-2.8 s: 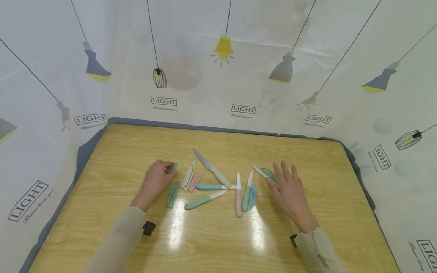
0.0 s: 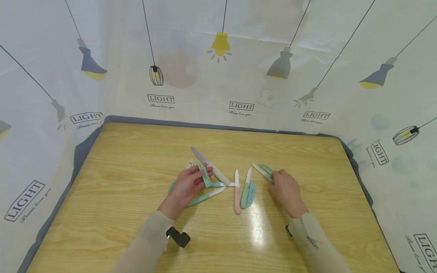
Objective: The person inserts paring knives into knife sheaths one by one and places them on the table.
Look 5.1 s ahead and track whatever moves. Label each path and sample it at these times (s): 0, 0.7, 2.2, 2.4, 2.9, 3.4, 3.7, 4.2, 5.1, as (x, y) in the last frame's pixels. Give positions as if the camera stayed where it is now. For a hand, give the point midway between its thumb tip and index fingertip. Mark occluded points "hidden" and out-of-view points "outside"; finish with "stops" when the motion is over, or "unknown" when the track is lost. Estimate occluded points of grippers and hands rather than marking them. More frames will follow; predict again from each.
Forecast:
green knife sheath: (204, 175) (204, 174) (210, 170) stops
green-handled paring knife: (268, 177) (269, 181) (231, 198) (229, 200) (227, 203) (227, 203) (227, 204) (227, 203) (225, 199)
right hand: (270, 179) (268, 181) (229, 192) (227, 195) (225, 198) (225, 199) (224, 198) (224, 198) (223, 193)

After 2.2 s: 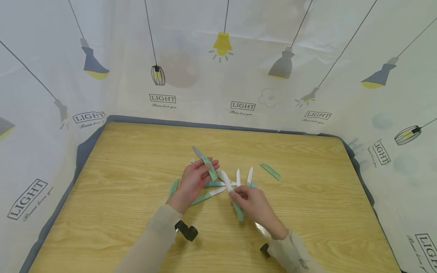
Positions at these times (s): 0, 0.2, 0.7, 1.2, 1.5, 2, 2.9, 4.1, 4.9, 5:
green-handled paring knife: (233, 197) (231, 200) (228, 202) (228, 203) (228, 203) (228, 203) (226, 199) (225, 195) (224, 191) (224, 191)
right hand: (230, 191) (228, 195) (227, 198) (226, 198) (226, 198) (226, 197) (224, 193) (222, 187) stops

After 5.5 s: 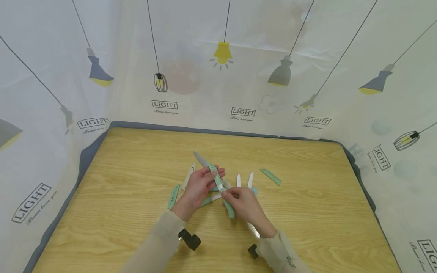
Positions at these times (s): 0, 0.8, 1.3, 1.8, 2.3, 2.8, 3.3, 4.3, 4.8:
green knife sheath: (216, 176) (218, 179) (222, 178) (258, 174) (283, 173) (287, 174) stops
green-handled paring knife: (224, 195) (225, 193) (229, 195) (263, 189) (286, 189) (291, 188) stops
left hand: (218, 167) (219, 169) (218, 170) (203, 167) (191, 166) (182, 165) (174, 165) (197, 174) (183, 179)
right hand: (222, 192) (224, 191) (229, 191) (260, 185) (283, 184) (288, 184) (288, 188) (287, 181) (283, 181)

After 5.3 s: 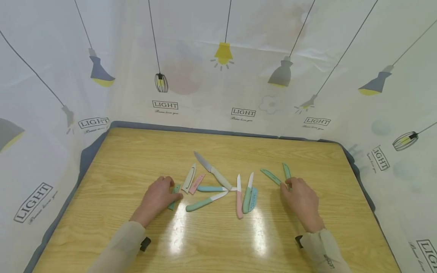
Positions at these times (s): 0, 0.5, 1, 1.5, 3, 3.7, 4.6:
green knife sheath: (174, 196) (174, 191) (177, 180) (189, 177) (203, 176) (204, 176) (206, 173)
green-handled paring knife: (248, 193) (248, 193) (248, 193) (248, 193) (246, 189) (246, 190) (233, 198)
pink-handled paring knife: (239, 196) (239, 196) (239, 196) (239, 196) (239, 196) (234, 186) (234, 186)
left hand: (180, 188) (178, 189) (181, 179) (192, 172) (203, 168) (206, 168) (209, 165)
right hand: (282, 182) (280, 182) (265, 186) (250, 192) (246, 191) (244, 189) (231, 196)

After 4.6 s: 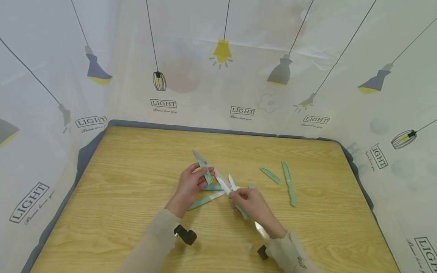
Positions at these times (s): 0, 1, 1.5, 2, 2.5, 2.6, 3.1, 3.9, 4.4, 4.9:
green knife sheath: (206, 172) (208, 171) (210, 171) (214, 173) (214, 172) (214, 172) (216, 172) (219, 176) stops
left hand: (208, 164) (210, 162) (212, 162) (215, 164) (216, 164) (216, 164) (218, 165) (221, 168) stops
right hand: (230, 195) (226, 197) (225, 197) (224, 195) (223, 193) (223, 193) (222, 192) (223, 191) (223, 190) (227, 191)

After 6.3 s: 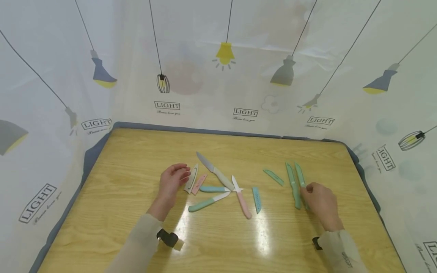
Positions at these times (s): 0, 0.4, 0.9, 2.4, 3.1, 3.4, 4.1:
left hand: (188, 165) (187, 166) (188, 166) (205, 173) (210, 180) (230, 188) (258, 205)
right hand: (301, 187) (300, 188) (301, 187) (289, 180) (281, 182) stops

